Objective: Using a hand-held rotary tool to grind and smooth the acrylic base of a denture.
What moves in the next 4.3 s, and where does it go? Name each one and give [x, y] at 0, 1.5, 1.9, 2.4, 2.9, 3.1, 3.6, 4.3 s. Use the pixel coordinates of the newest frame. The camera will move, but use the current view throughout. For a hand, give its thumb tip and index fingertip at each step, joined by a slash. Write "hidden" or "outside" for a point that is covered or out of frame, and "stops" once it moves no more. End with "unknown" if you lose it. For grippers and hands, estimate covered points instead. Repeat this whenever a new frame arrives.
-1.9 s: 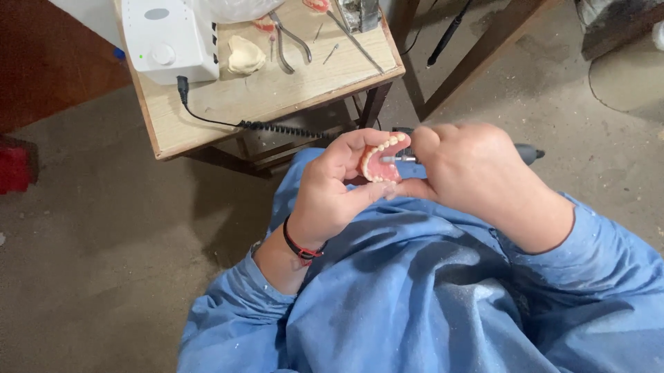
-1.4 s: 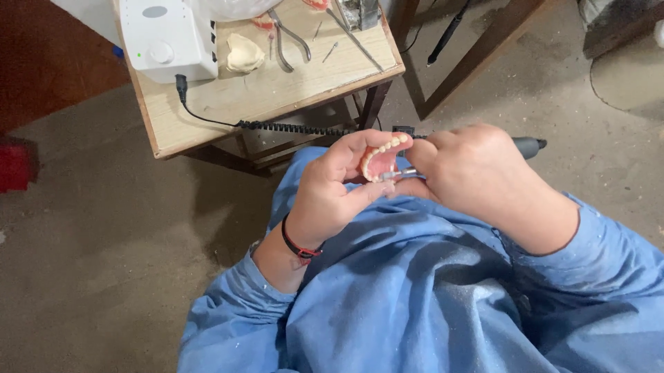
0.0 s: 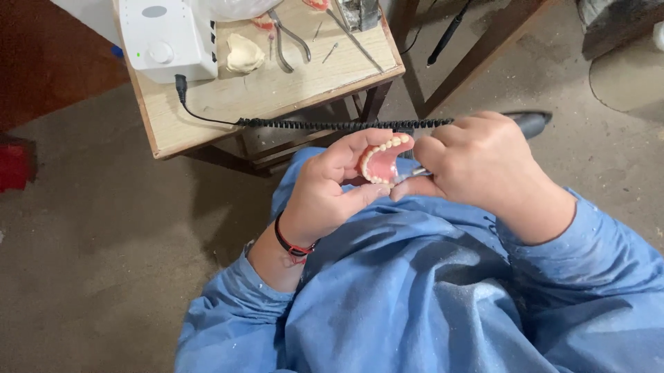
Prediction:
dark rotary handpiece with coiled cord: [467, 150] [459, 144] [452, 152] [449, 156] [447, 159] [456, 146] [471, 139] [461, 144]
left hand: [388, 186]/[389, 131] [391, 185]/[386, 131] [390, 185]/[382, 126] [389, 187]/[377, 129] [389, 191]/[375, 132] [396, 192]/[378, 131] [398, 181]/[379, 123] [390, 184]/[376, 131]
right hand: [389, 189]/[437, 159] [398, 190]/[436, 152] [401, 176]/[433, 156] [403, 177]/[435, 158] [407, 190]/[432, 162] [400, 186]/[440, 153] [393, 178]/[445, 147] [408, 167]/[438, 130]

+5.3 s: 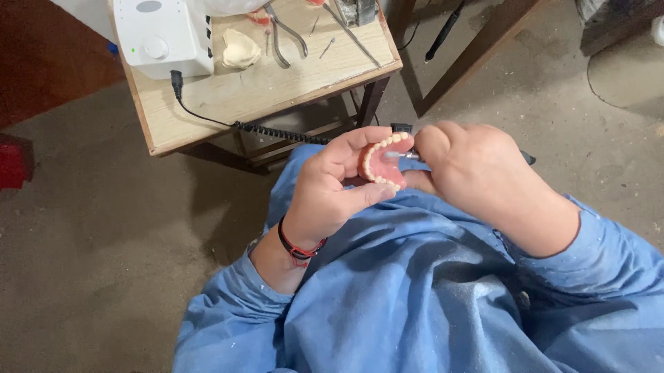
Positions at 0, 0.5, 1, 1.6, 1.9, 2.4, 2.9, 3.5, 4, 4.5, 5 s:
dark rotary handpiece with coiled cord: [454, 156] [458, 159] [458, 163] [454, 159] [461, 155] [461, 153] [456, 153] [452, 159] [460, 172] [447, 173] [446, 172]
left hand: [395, 191]/[389, 136] [394, 187]/[388, 133] [391, 182]/[384, 130] [390, 182]/[384, 130] [390, 177]/[382, 129] [390, 177]/[380, 128] [390, 184]/[384, 132] [395, 185]/[395, 132] [393, 183]/[388, 128] [399, 187]/[398, 133] [393, 188]/[400, 134]
right hand: [392, 178]/[440, 159] [392, 176]/[441, 158] [391, 172]/[442, 162] [389, 169]/[437, 156] [390, 167]/[442, 156] [391, 169]/[447, 150] [391, 173]/[440, 152] [384, 171]/[440, 157] [421, 175]/[429, 168] [400, 185]/[408, 161] [396, 183]/[401, 164]

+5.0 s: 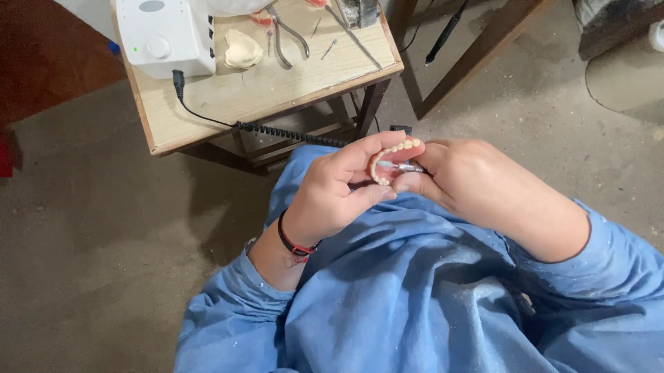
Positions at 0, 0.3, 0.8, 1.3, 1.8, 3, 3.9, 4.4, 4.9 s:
pink denture with white teeth: [392, 160] [394, 162] [394, 162] [393, 161] [395, 165] [391, 161] [379, 152] [378, 154] [382, 157]
dark rotary handpiece with coiled cord: [446, 174] [446, 177] [446, 178] [447, 177] [448, 181] [464, 170] [467, 163] [447, 173] [445, 170]
left hand: [394, 189]/[401, 135] [397, 193]/[406, 138] [395, 192]/[405, 138] [396, 190]/[404, 138] [397, 194]/[407, 143] [393, 187]/[406, 142] [387, 184]/[386, 129] [388, 184]/[379, 134] [390, 188]/[382, 137]
right hand: [397, 184]/[401, 165] [400, 187]/[413, 174] [400, 186]/[406, 173] [400, 181]/[400, 172] [403, 191]/[427, 190] [393, 185]/[445, 175] [431, 164]/[445, 143] [390, 196]/[435, 177] [395, 200]/[435, 174]

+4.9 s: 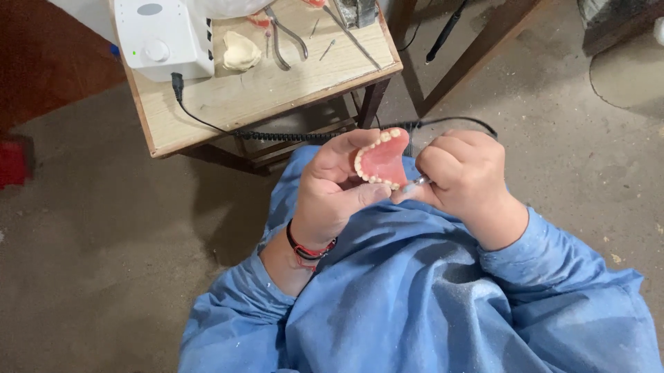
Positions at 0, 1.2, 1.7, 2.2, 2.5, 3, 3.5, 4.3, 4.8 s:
pink denture with white teeth: [381, 159] [369, 163] [374, 169] [380, 171] [386, 181] [376, 181] [384, 169] [384, 196] [388, 202]
dark rotary handpiece with coiled cord: [444, 171] [427, 173] [421, 181] [421, 178] [427, 171] [423, 171] [441, 177] [442, 160] [443, 157]
left hand: [389, 189]/[380, 139] [367, 163]/[370, 131] [355, 152]/[380, 136] [373, 169]/[393, 155] [362, 178]/[391, 150] [371, 158]/[389, 148] [375, 166]/[379, 158] [378, 175]/[389, 176] [387, 187]/[399, 177]
right hand: [394, 201]/[435, 174] [393, 165]/[398, 165] [394, 167]/[395, 181] [393, 164]/[399, 178] [401, 153]/[401, 169] [387, 162]/[399, 170] [399, 175]/[409, 170] [380, 233]/[419, 175] [387, 244]/[431, 174]

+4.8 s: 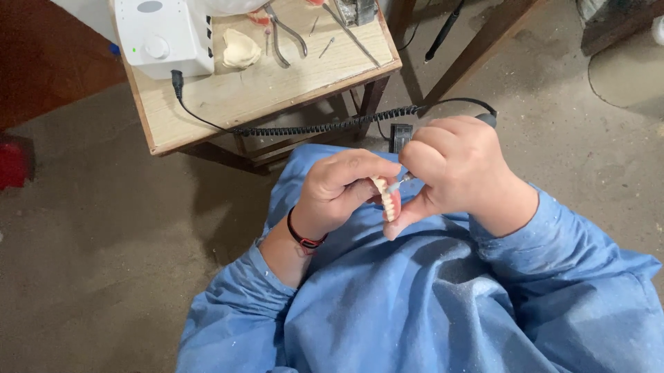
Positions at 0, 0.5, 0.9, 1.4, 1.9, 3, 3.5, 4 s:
dark rotary handpiece with coiled cord: [442, 153] [444, 156] [447, 153] [449, 157] [447, 161] [427, 170] stops
left hand: [386, 183]/[398, 173] [384, 182]/[398, 166] [383, 178]/[396, 160] [390, 180]/[401, 156] [389, 180]/[401, 160] [382, 183]/[394, 168] [385, 183]/[395, 169] [382, 179]/[391, 163]
right hand: [386, 240]/[430, 171] [383, 242]/[432, 174] [384, 238]/[433, 168] [387, 230]/[420, 173] [391, 227]/[420, 176] [391, 244]/[407, 174] [394, 250]/[404, 177] [392, 247]/[411, 179]

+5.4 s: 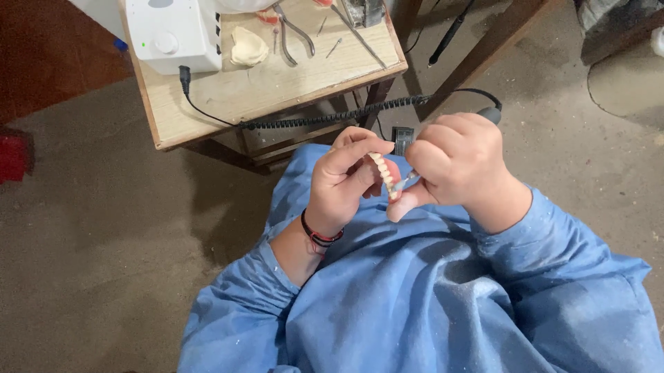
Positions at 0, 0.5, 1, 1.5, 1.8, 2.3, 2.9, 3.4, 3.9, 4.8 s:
pink denture with white teeth: [386, 175] [381, 163] [380, 165] [379, 165] [380, 167] [383, 171] [387, 172] [381, 163] stops
dark rotary handpiece with coiled cord: [448, 149] [443, 151] [435, 150] [429, 150] [426, 150] [435, 156] [444, 138] [443, 145] [452, 145] [453, 144]
left hand: [380, 162]/[392, 147] [369, 153]/[379, 135] [373, 153]/[380, 132] [372, 152]/[382, 135] [373, 154]/[384, 136] [377, 158]/[389, 141] [384, 159]/[396, 145] [384, 160]/[385, 146] [387, 164]/[372, 162] [388, 168]/[377, 168]
right hand: [392, 218]/[420, 163] [396, 195]/[414, 164] [389, 189]/[414, 155] [383, 183]/[410, 155] [392, 195]/[406, 155] [398, 195]/[409, 170] [387, 216]/[422, 149] [393, 195]/[421, 150] [403, 172]/[427, 149] [403, 188]/[430, 153]

